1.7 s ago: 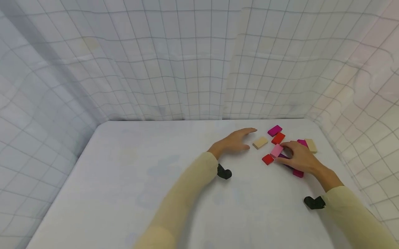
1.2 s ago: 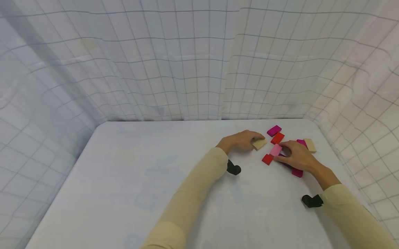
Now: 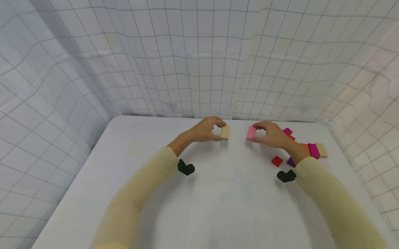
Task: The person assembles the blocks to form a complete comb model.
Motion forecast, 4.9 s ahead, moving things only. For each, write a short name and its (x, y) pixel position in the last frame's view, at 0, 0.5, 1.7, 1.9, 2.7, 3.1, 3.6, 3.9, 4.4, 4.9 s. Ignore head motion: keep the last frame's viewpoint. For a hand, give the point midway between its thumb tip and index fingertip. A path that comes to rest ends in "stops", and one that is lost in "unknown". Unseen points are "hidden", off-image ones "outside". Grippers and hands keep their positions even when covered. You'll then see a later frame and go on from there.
light pink block: (251, 133) (228, 129) (220, 132) stops
beige wooden block: (225, 132) (213, 145) (219, 146) (219, 145) (221, 143) stops
left hand: (218, 132) (206, 146) (212, 149) (212, 147) (214, 142) (215, 137) stops
right hand: (245, 133) (222, 128) (216, 130) (216, 129) (217, 126) (234, 123) (250, 126) (258, 129) (272, 135) (284, 148)

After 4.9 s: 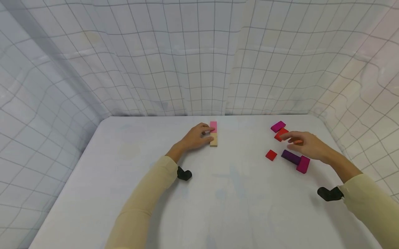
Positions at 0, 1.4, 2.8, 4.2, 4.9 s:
dark purple block: (291, 157) (285, 148) (224, 150) (214, 151) (214, 151)
right hand: (277, 143) (276, 149) (218, 150) (208, 152) (208, 152)

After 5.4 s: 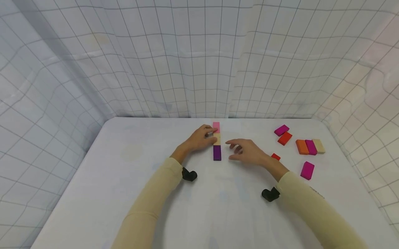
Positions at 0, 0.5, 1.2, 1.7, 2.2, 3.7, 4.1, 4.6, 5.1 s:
small red square block: (276, 157) (276, 157) (275, 159) (271, 154) (257, 153) (219, 163) stops
right hand: (221, 151) (253, 147) (269, 159) (266, 156) (253, 154) (214, 163) stops

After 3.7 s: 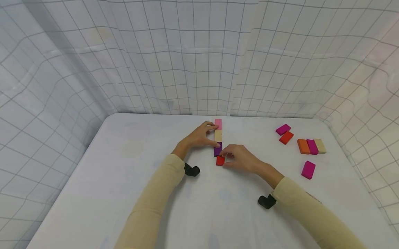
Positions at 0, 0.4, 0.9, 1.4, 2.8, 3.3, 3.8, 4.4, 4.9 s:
magenta block: (309, 169) (309, 169) (309, 169) (309, 169) (309, 169) (309, 169) (309, 169) (306, 165) (283, 162)
right hand: (215, 161) (215, 163) (213, 162) (213, 162) (252, 155) (280, 158) (299, 168) (298, 168) (275, 165)

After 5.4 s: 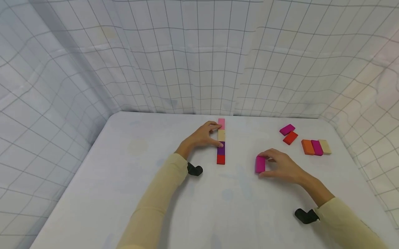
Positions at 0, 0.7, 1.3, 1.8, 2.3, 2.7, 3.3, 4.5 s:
magenta block: (260, 164) (232, 171) (223, 172) stops
right hand: (252, 166) (223, 172) (215, 174) (216, 176) (215, 176) (215, 174) (227, 169) (302, 140)

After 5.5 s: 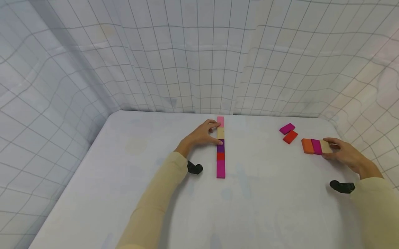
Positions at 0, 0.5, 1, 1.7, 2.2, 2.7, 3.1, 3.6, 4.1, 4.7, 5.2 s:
beige wooden block: (326, 147) (326, 147) (317, 142) (294, 141) (272, 149) (253, 157) (242, 165) (229, 182) (225, 188) (223, 188) (222, 186)
right hand: (316, 147) (317, 147) (307, 142) (285, 143) (264, 150) (244, 159) (234, 167) (221, 185) (217, 191) stops

